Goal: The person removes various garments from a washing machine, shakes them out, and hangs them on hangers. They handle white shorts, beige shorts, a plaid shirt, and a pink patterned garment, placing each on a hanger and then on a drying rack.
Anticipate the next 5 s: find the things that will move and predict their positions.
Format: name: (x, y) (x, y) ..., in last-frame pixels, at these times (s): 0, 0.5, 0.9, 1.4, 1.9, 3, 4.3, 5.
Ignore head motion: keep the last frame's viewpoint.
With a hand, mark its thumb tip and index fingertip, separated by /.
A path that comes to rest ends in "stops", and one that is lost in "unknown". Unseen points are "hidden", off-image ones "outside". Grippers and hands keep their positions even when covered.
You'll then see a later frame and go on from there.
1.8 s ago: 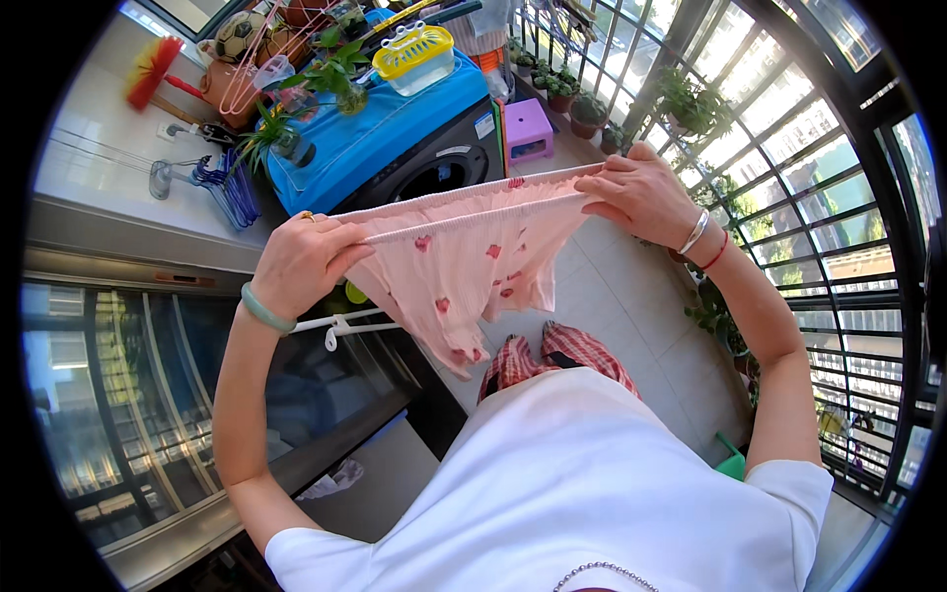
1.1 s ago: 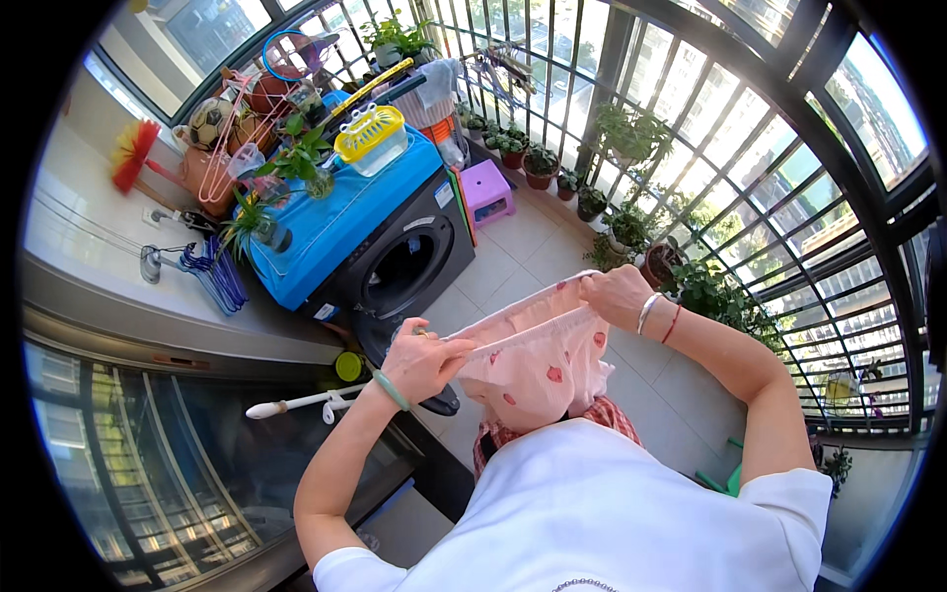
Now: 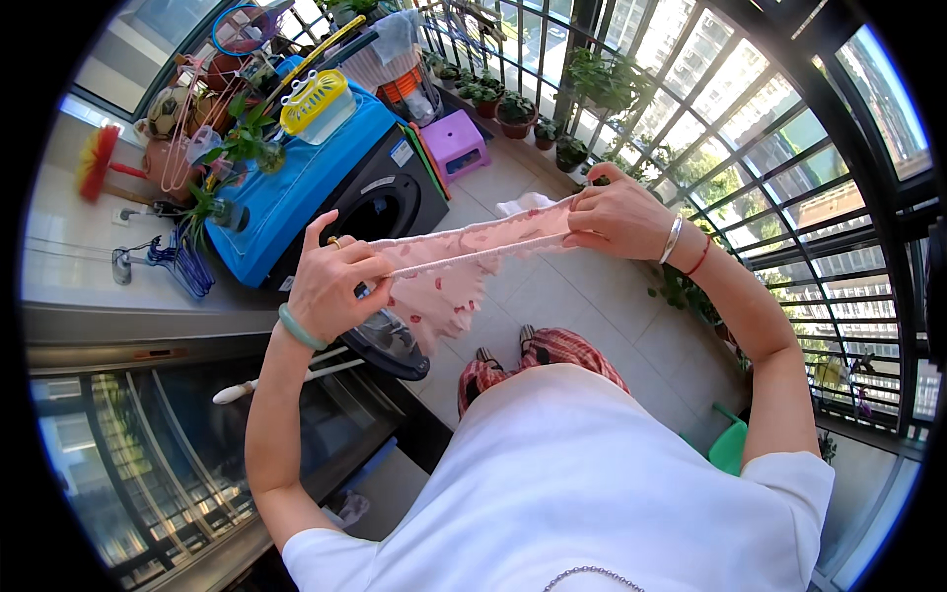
pink strawberry-print shorts: (451, 269) (488, 201) (458, 174) (430, 82) (456, 57) (463, 57) (471, 54) (480, 56)
left hand: (381, 277)/(381, 280) (403, 254)/(400, 254) (425, 173)/(420, 178) (449, 94)/(441, 95) (467, 60)/(461, 65) (477, 58)/(471, 65) (483, 58)/(477, 62) (493, 61)/(488, 64)
right hand: (574, 241)/(588, 232) (560, 189)/(561, 180) (490, 141)/(500, 140) (441, 83)/(443, 82) (471, 44)/(471, 49) (499, 32)/(494, 22) (501, 32)/(499, 29) (490, 34)/(489, 31)

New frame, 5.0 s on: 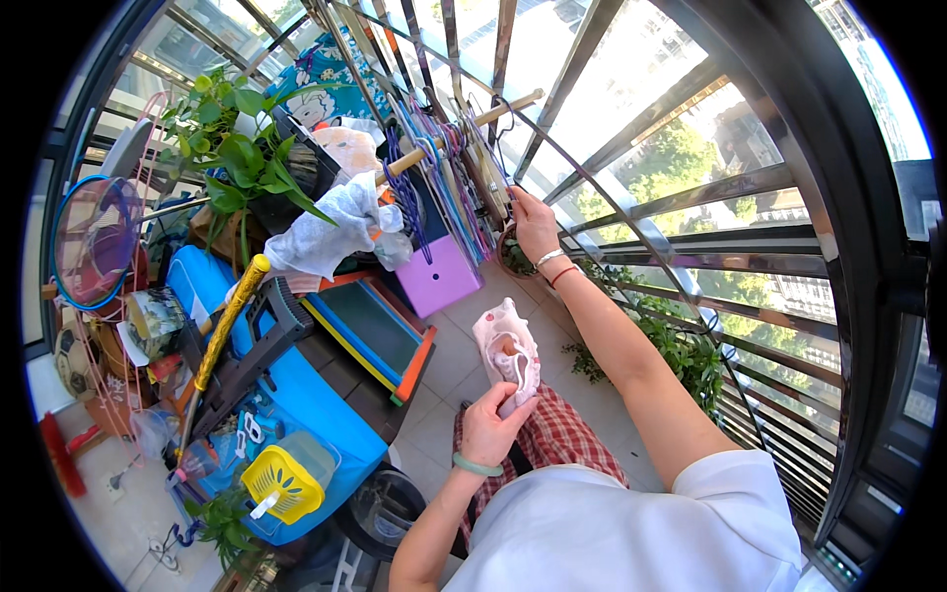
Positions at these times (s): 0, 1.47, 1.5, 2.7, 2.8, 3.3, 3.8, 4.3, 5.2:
pink strawberry-print shorts: (507, 352) (507, 370) (508, 370) (459, 513) (456, 532) (472, 560) outside outside outside
purple wire hanger: (500, 160) (529, 202) (529, 202) outside outside outside outside outside outside
left hand: (532, 401)/(521, 394) (539, 419)/(527, 412) (539, 420)/(527, 413) outside outside outside outside outside outside
right hand: (514, 202)/(511, 188) (545, 250)/(540, 236) (546, 251)/(542, 238) (597, 585)/outside outside outside outside outside outside

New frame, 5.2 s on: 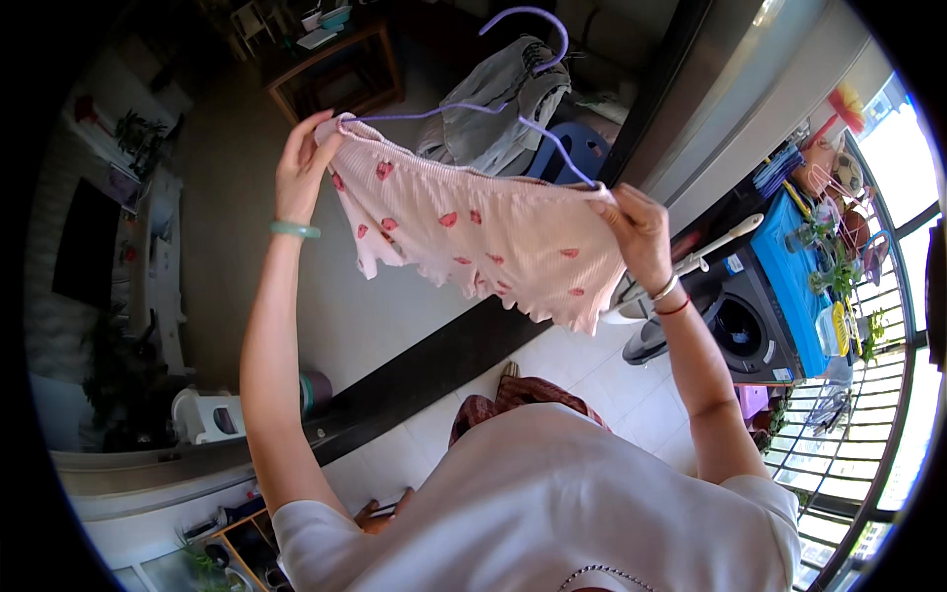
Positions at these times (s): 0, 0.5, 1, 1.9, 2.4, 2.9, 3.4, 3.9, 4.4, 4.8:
pink strawberry-print shorts: (473, 234) (421, 187) (433, 145) (519, 104) (525, 106) (525, 106) (525, 106) hidden hidden hidden
purple wire hanger: (496, 130) (437, 75) (445, 35) (560, 55) (563, 48) hidden hidden hidden hidden hidden
left hand: (336, 137)/(328, 110) (414, 247)/(426, 246) (417, 179)/(425, 188) (523, 83)/(531, 93) (519, 100)/(537, 106) (571, 244)/(589, 257) (649, 382)/(655, 391) (716, 378)/(716, 384) (714, 365)/(714, 367) (702, 367)/(702, 369)
right hand: (593, 207)/(606, 208) (492, 150)/(506, 160) (468, 89)/(478, 97) (580, 102)/(588, 103) (584, 118)/(567, 117) (619, 298)/(606, 275) (662, 417)/(661, 408) (728, 392)/(722, 387) (734, 340)/(737, 339) (742, 337)/(746, 333)

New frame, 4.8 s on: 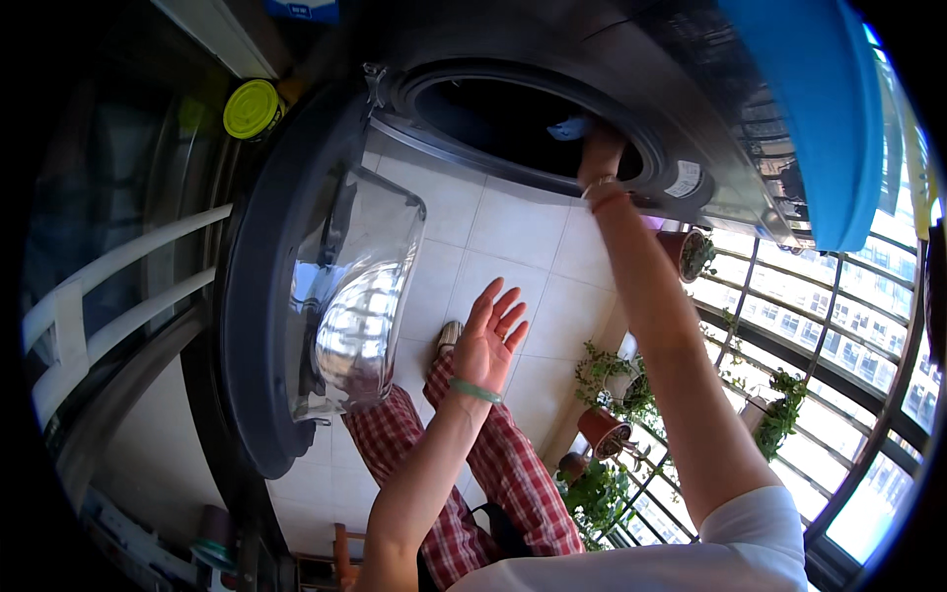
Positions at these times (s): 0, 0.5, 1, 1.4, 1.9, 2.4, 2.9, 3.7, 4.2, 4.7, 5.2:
dark gray shorts: hidden (598, 338) outside outside hidden hidden hidden hidden outside outside (775, 591)
left hand: (488, 299)/(499, 282) (569, 242)/(586, 259) outside unknown
right hand: (579, 121)/(586, 108) (659, 471)/(642, 466) (761, 562)/(760, 557) outside unknown

